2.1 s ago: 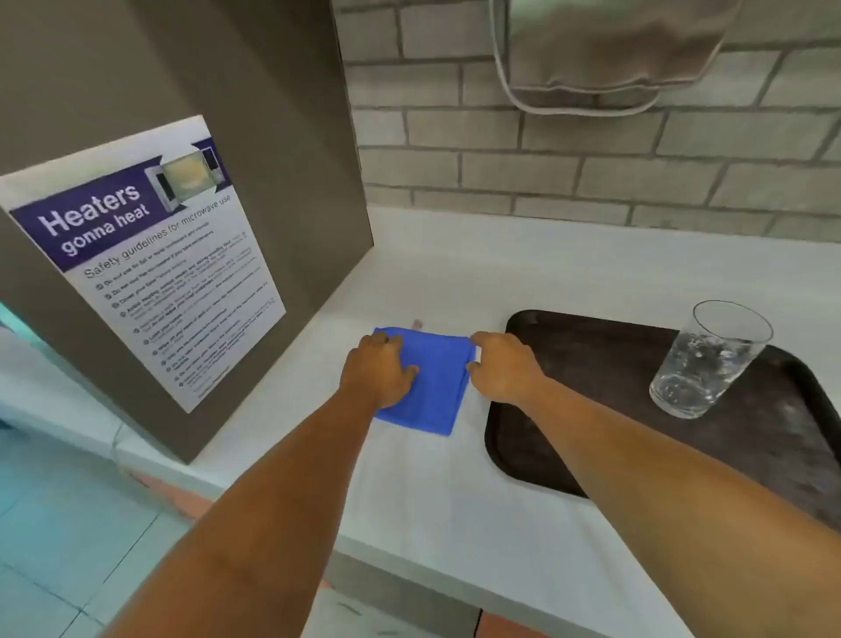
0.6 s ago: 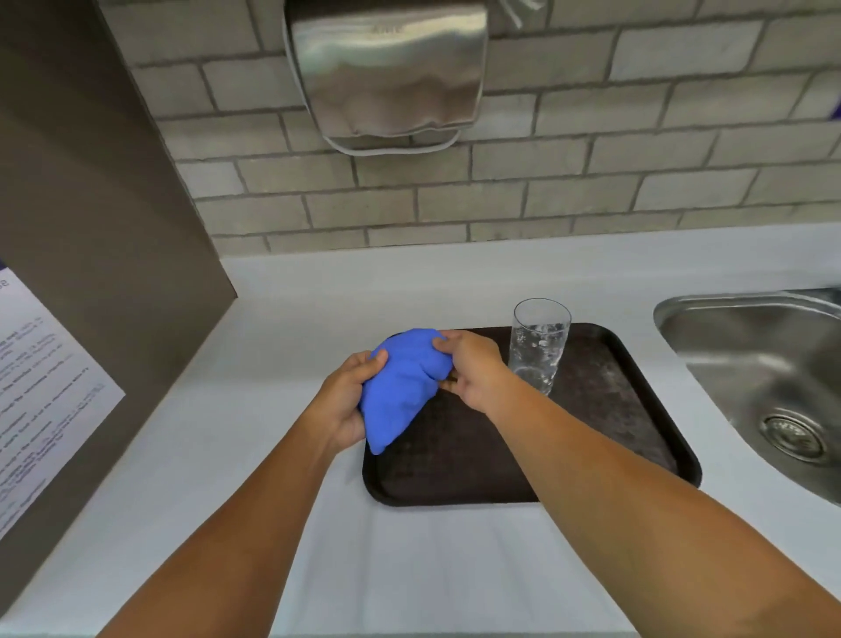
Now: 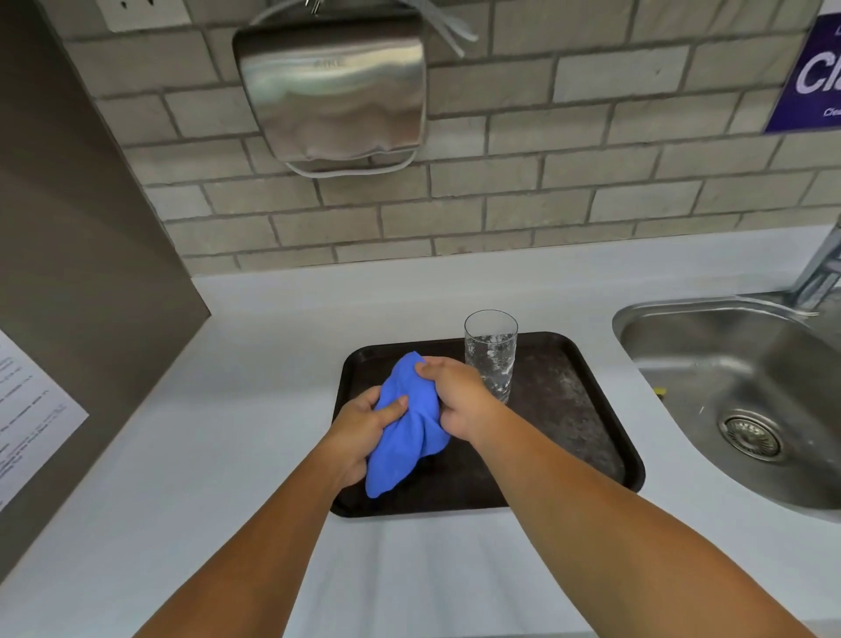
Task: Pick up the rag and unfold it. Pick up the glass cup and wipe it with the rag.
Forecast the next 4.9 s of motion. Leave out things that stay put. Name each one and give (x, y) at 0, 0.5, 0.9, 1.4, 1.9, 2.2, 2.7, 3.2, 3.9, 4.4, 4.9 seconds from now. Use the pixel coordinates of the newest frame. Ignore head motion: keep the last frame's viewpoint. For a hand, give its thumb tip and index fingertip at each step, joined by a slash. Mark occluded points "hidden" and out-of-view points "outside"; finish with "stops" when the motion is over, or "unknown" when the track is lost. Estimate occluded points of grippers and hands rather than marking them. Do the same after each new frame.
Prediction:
blue rag: (405, 422) (415, 426) (416, 410) (416, 404) (378, 294) (385, 273) (374, 283) (373, 267) (380, 322) (372, 317) (369, 333)
clear glass cup: (490, 357) (490, 357) (490, 357) (487, 361) (446, 316) (433, 298) (419, 295) (404, 301) (425, 313) (410, 312) (412, 317)
left hand: (408, 397)/(410, 395) (409, 392)/(411, 387) (405, 376)/(405, 373) (402, 368)/(398, 361) (382, 266)/(382, 259) (399, 252)/(357, 207) (398, 258)/(366, 219) (389, 250)/(380, 216) (359, 265)/(382, 273) (358, 268)/(351, 250) (347, 282)/(354, 268)
right hand: (417, 371)/(410, 368) (444, 396)/(444, 389) (496, 404)/(518, 376) (467, 385)/(486, 349) (434, 319)/(435, 316) (427, 293)/(416, 295) (411, 282)/(390, 288) (397, 289)/(366, 295) (434, 296)/(390, 310) (408, 311)/(388, 317) (419, 313)/(392, 314)

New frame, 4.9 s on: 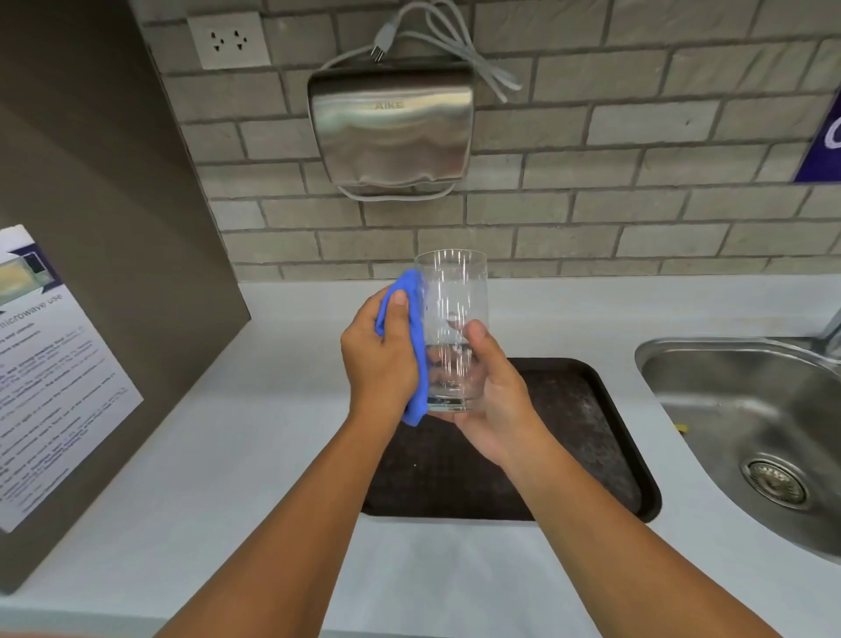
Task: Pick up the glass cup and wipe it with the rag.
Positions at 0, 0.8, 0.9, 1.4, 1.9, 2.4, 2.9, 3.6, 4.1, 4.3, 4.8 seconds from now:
blue rag: (411, 342) (409, 359) (407, 356) (418, 315) (411, 358) (409, 368) (400, 317) (428, 319) (414, 356) (413, 352) (402, 322)
clear glass cup: (452, 330) (451, 341) (447, 339) (451, 349) (449, 354) (450, 354) (446, 349) (457, 351) (453, 348) stops
left hand: (397, 295)/(402, 284) (391, 310)/(401, 301) (388, 308)/(394, 298) (433, 318)/(424, 289) (405, 313)/(404, 296) (389, 318)/(395, 306) (422, 318)/(408, 283) (440, 326)/(437, 290) (393, 307)/(398, 292) (396, 306)/(390, 287) (410, 302)/(406, 271)
right hand: (461, 326)/(434, 326) (471, 329)/(424, 338) (471, 332)/(432, 344) (439, 336)/(424, 346) (453, 345)/(418, 353) (465, 339)/(415, 357) (434, 343)/(418, 354) (461, 340)/(422, 350) (471, 336)/(430, 352) (456, 343)/(431, 353) (446, 344)/(424, 344)

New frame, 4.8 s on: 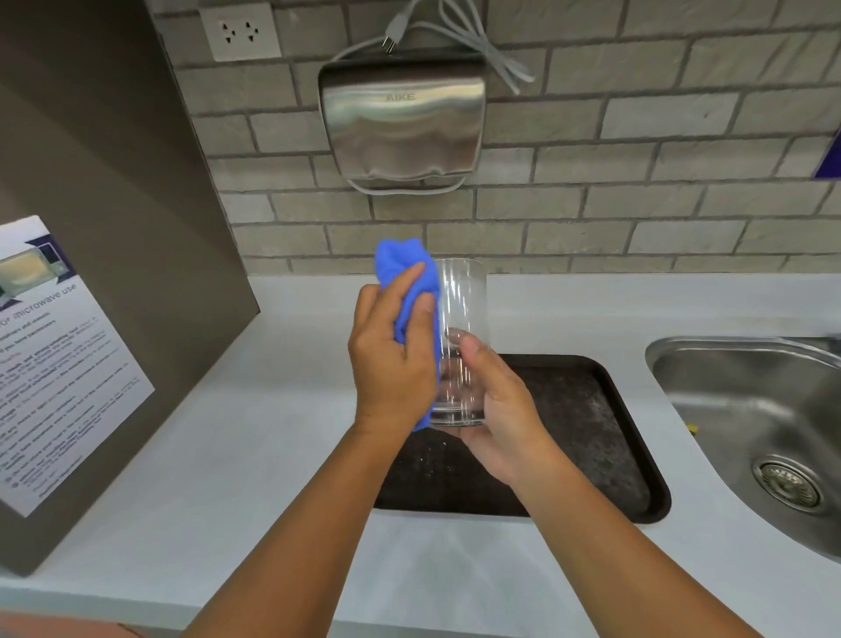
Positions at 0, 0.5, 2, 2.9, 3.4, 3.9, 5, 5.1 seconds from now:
blue rag: (411, 316) (410, 317) (424, 330) (414, 337) (412, 354) (413, 342) (420, 391) (418, 393)
clear glass cup: (456, 342) (459, 340) (461, 341) (456, 346) (458, 341) (461, 338) (516, 389) (518, 390)
left hand: (419, 296)/(415, 265) (419, 289)/(417, 263) (430, 309)/(424, 281) (430, 308)/(402, 283) (399, 301)/(405, 298) (402, 290)/(406, 283) (419, 371)/(415, 340) (417, 373)/(413, 342)
right hand: (456, 339)/(433, 338) (468, 333)/(421, 343) (466, 336)/(434, 351) (446, 343)/(436, 352) (472, 331)/(429, 345) (461, 338)/(430, 349) (500, 414)/(514, 382) (503, 415)/(519, 382)

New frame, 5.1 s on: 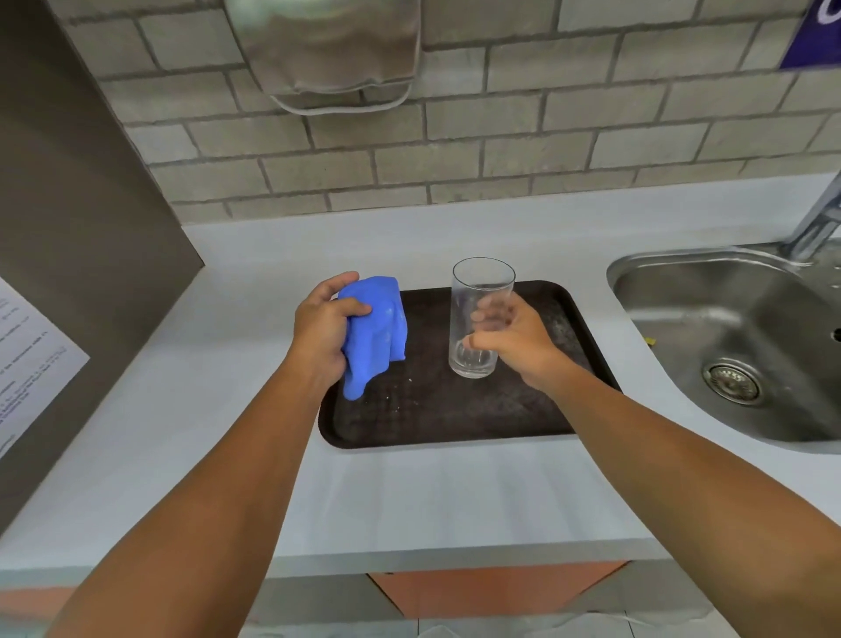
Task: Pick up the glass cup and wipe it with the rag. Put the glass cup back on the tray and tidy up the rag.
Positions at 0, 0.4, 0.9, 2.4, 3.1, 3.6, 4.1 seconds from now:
blue rag: (373, 332) (372, 337) (376, 344) (326, 361) (235, 413) (226, 431) (254, 409)
left hand: (370, 310)/(364, 278) (368, 316)/(360, 286) (372, 322)/(366, 291) (328, 356)/(331, 301) (228, 399)/(253, 377) (194, 402)/(205, 386) (221, 370)/(216, 361)
right hand: (465, 345)/(479, 311) (466, 344)/(484, 307) (470, 345)/(491, 312) (346, 310)/(329, 317) (260, 372)/(260, 348) (260, 363)/(274, 373) (298, 347)/(310, 361)

